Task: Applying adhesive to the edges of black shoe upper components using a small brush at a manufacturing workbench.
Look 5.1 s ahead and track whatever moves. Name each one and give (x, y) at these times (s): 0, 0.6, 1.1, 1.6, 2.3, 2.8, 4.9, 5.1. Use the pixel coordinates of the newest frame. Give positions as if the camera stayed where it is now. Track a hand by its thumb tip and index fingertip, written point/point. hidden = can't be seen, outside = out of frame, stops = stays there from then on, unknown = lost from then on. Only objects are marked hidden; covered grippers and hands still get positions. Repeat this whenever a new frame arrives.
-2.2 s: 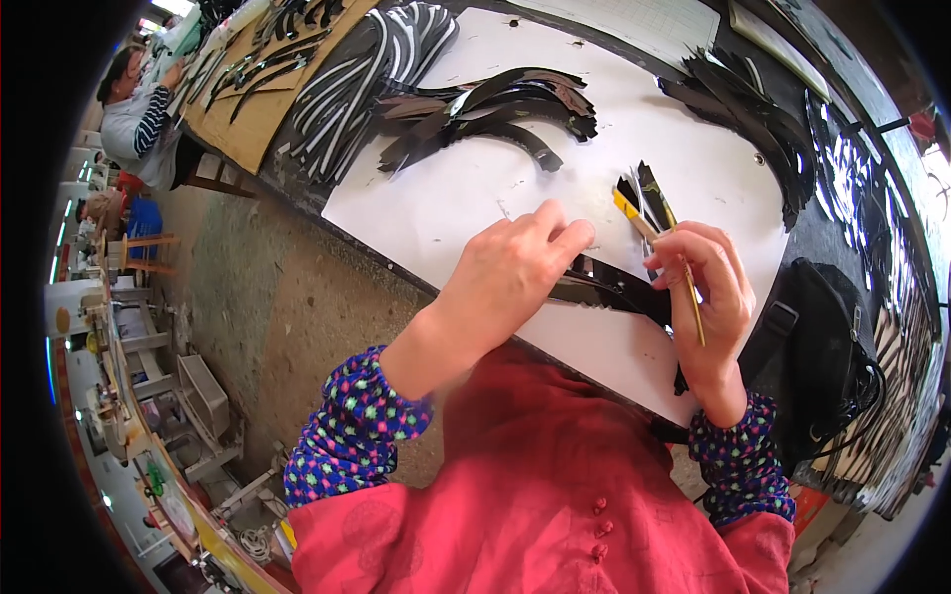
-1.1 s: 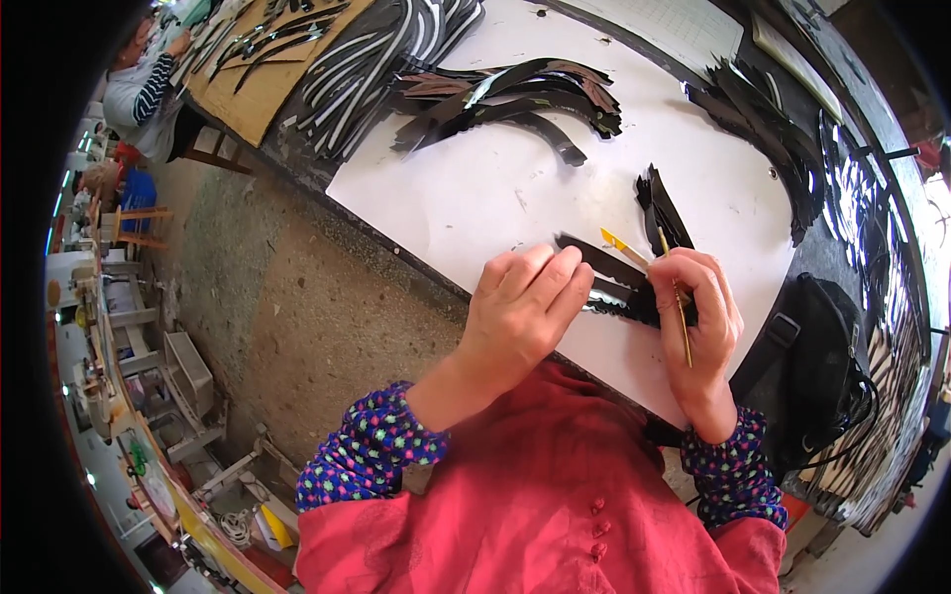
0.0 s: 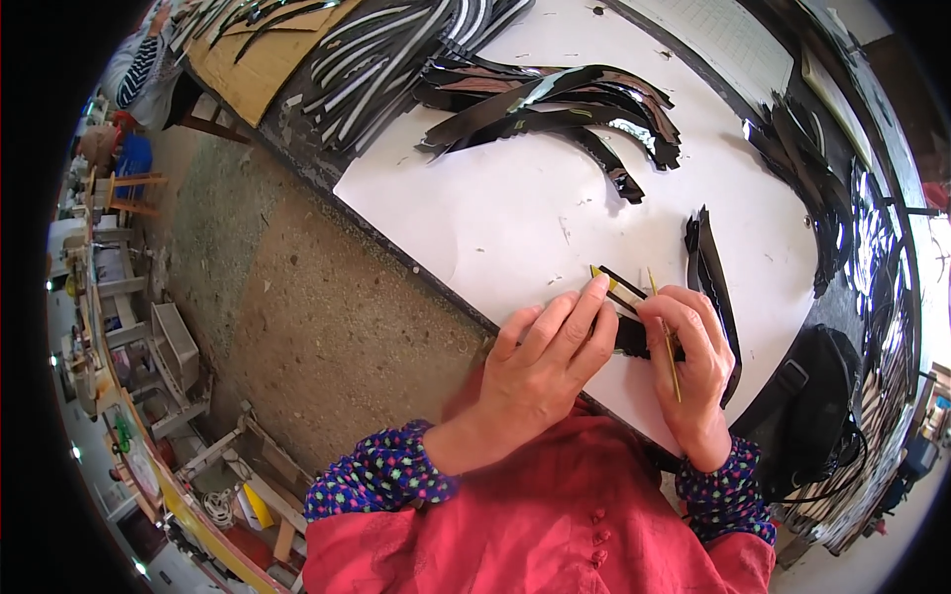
thin gold applicator stick: (666, 336) (679, 346) (675, 357) (678, 358) (684, 314) (679, 311) (677, 334) (677, 332)
yellow and white template strip: (618, 294) (624, 297) (626, 298) (626, 298) (621, 291) (623, 289) (639, 278) (641, 281)
black shoe upper strip: (624, 285) (631, 289) (634, 291) (633, 291) (622, 280) (621, 279) (680, 256) (680, 256)
left hand: (581, 340)/(600, 310) (577, 339)/(601, 309) (570, 334)/(615, 297) (569, 334)/(614, 297) (571, 337)/(617, 298) (580, 337)/(619, 300) (600, 326)/(626, 291) (606, 330)/(621, 299)
right hand: (652, 316)/(648, 302) (666, 328)/(665, 313) (668, 340)/(667, 324) (667, 338)/(669, 322) (643, 295)/(630, 291) (635, 294)/(629, 292) (664, 316)/(667, 295) (664, 318)/(668, 295)

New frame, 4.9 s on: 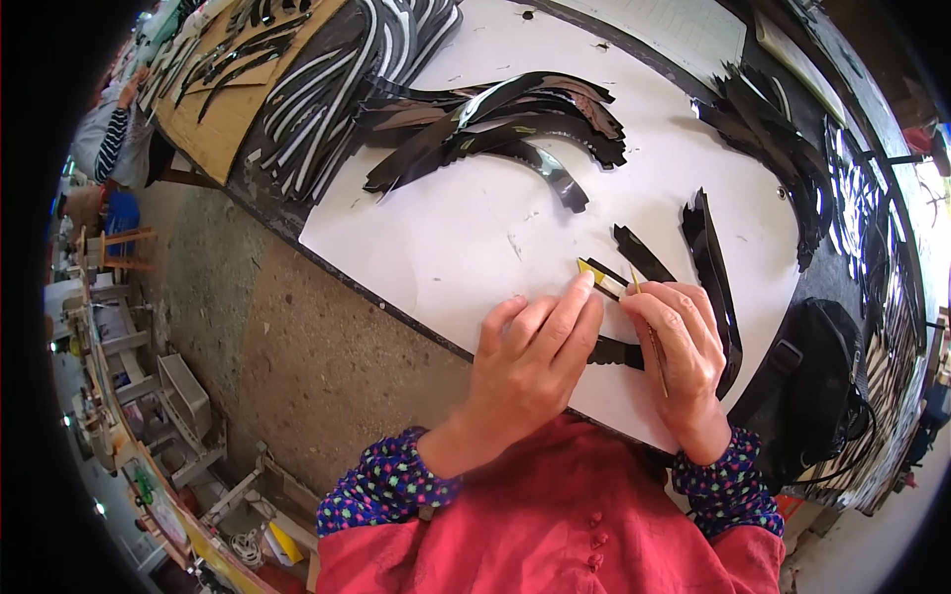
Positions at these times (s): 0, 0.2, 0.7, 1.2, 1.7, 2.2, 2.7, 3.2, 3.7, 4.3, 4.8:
thin gold applicator stick: (651, 333) (651, 330) (657, 337) (663, 348) (674, 339) (671, 294) (671, 294) (655, 318) (654, 312) (652, 310) (668, 318)
yellow and white template strip: (605, 281) (608, 283) (612, 288) (616, 289) (621, 286) (613, 281) (614, 280) (610, 276) (618, 261) (615, 263) (618, 273)
black shoe upper strip: (611, 273) (609, 270) (612, 272) (627, 279) (624, 284) (597, 268) (596, 267) (599, 279) (634, 283) (614, 288) (614, 288)
black shoe upper strip: hidden hidden hidden hidden hidden hidden hidden hidden (593, 339) (589, 312) (592, 326)
left hand: (574, 334)/(592, 296) (579, 337)/(590, 304) (579, 337)/(592, 306) (567, 332)/(611, 292) (567, 335)/(616, 293) (583, 339)/(610, 296) (584, 339)/(609, 300) (585, 332)/(610, 287) (549, 324)/(554, 311) (537, 332)/(566, 306) (544, 358)/(557, 320)
right hand: (637, 315)/(633, 294) (637, 317)/(634, 295) (645, 326)/(641, 302) (651, 339)/(651, 311) (663, 324)/(660, 303) (625, 275)/(618, 277) (623, 278)/(619, 280) (636, 301)/(633, 281) (640, 295)/(642, 279) (636, 300)/(637, 279) (644, 301)/(646, 283)

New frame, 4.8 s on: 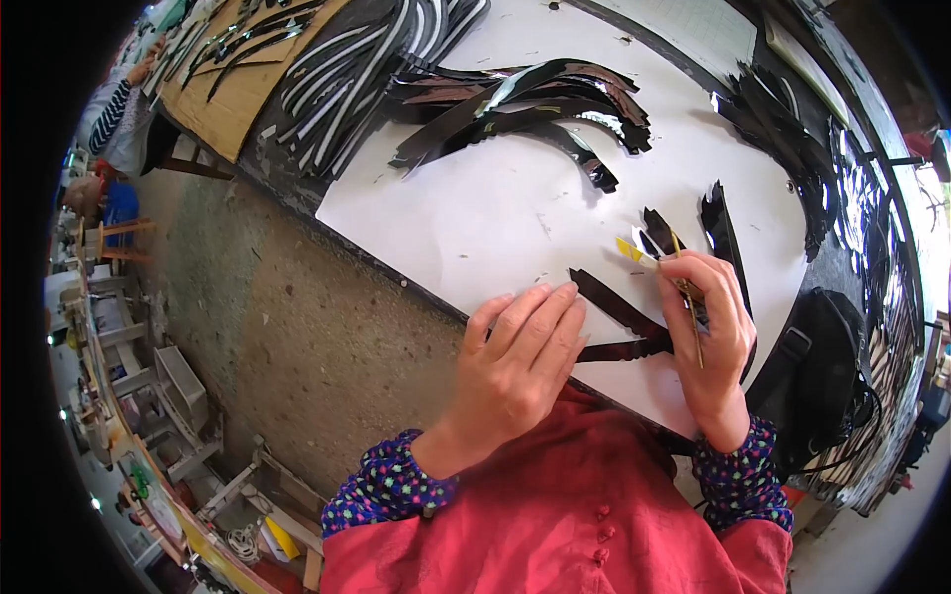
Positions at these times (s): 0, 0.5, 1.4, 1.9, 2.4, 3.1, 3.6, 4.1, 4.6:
thin gold applicator stick: (689, 300) (639, 335) (643, 338) (643, 336) (642, 334) (655, 346) (657, 347) (666, 309) (667, 308)
yellow and white template strip: (640, 255) (596, 290) (601, 291) (601, 291) (601, 291) (606, 298) (608, 296) stops
black shoe upper strip: (615, 307) (600, 281) (601, 281) (600, 281) (603, 282) (611, 285) (612, 286) (598, 277) (596, 277)
left hand: (566, 340)/(580, 301) (585, 349)/(583, 303) (573, 347)/(582, 309) (573, 343)/(585, 310) (575, 341)/(584, 309) (564, 337)/(601, 299) (567, 337)/(606, 299) (572, 339)/(601, 304) (584, 344)/(599, 304)
right hand: (665, 284)/(669, 264) (619, 325)/(622, 303) (623, 323)/(623, 303) (623, 325)/(623, 302) (621, 325)/(621, 302) (640, 335)/(637, 313) (645, 333)/(642, 313) (621, 291)/(610, 291) (623, 288)/(615, 294)

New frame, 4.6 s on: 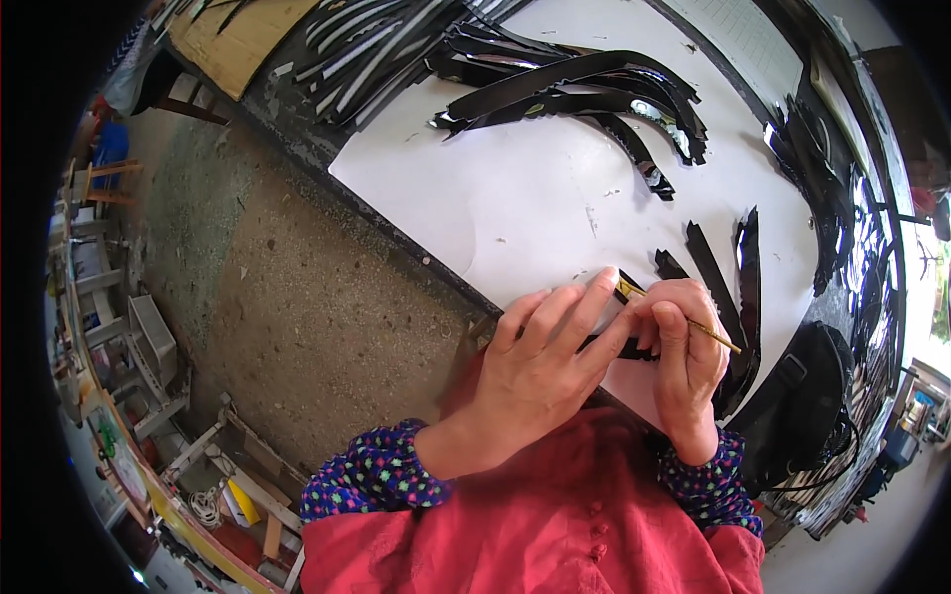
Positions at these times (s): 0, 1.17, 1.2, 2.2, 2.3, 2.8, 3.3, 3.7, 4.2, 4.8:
thin gold applicator stick: (694, 324) (686, 350) (682, 359) (650, 372) (650, 371) (646, 372) (642, 369) (658, 377) (645, 356) (654, 350)
yellow and white template strip: (630, 293) (638, 296) (631, 302) (591, 336) (591, 336) (592, 335) (590, 331) (593, 333) (587, 322) (591, 333)
black shoe upper strip: (632, 282) (642, 309) (642, 309) hidden hidden hidden hidden hidden hidden hidden
black shoe upper strip: (632, 350) (624, 349) (621, 348) (594, 330) (593, 329) (593, 328) (591, 327) (590, 330) (584, 317) (589, 329)
left hand: (598, 345)/(621, 307) (554, 349)/(586, 336) (550, 355)/(583, 339) (547, 381)/(576, 350) (548, 380)/(576, 350) (549, 378)/(569, 340) (546, 373)/(571, 341) stops
right hand: (654, 297)/(643, 301) (660, 330)/(677, 322) (655, 340)/(670, 330) (628, 360)/(626, 347) (628, 359)/(626, 346) (624, 361)/(622, 346) (624, 362)/(619, 345) (630, 357)/(622, 346) (596, 339)/(591, 335) (615, 344)/(615, 335)

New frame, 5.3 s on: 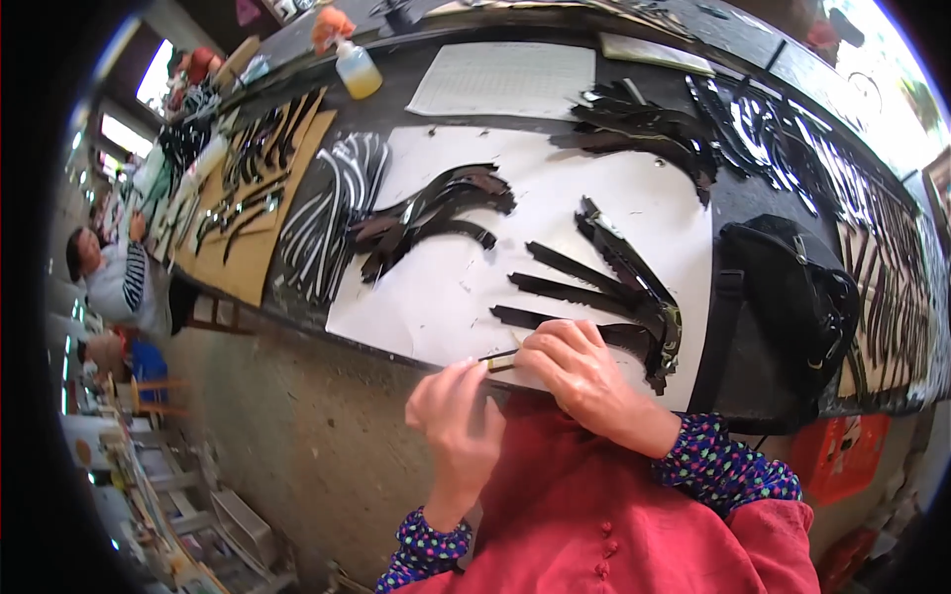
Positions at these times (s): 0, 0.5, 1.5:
yellow and white template strip: (502, 361) (536, 381) (613, 424)
bunch of black shoe upper strips: (636, 272) (628, 295) (599, 156)
left hand: (487, 404)/(484, 364) (620, 356)/(689, 326) (594, 164)/(608, 149)
right hand: (536, 377)/(524, 355) (512, 391)/(500, 369) (642, 423)/(646, 418)

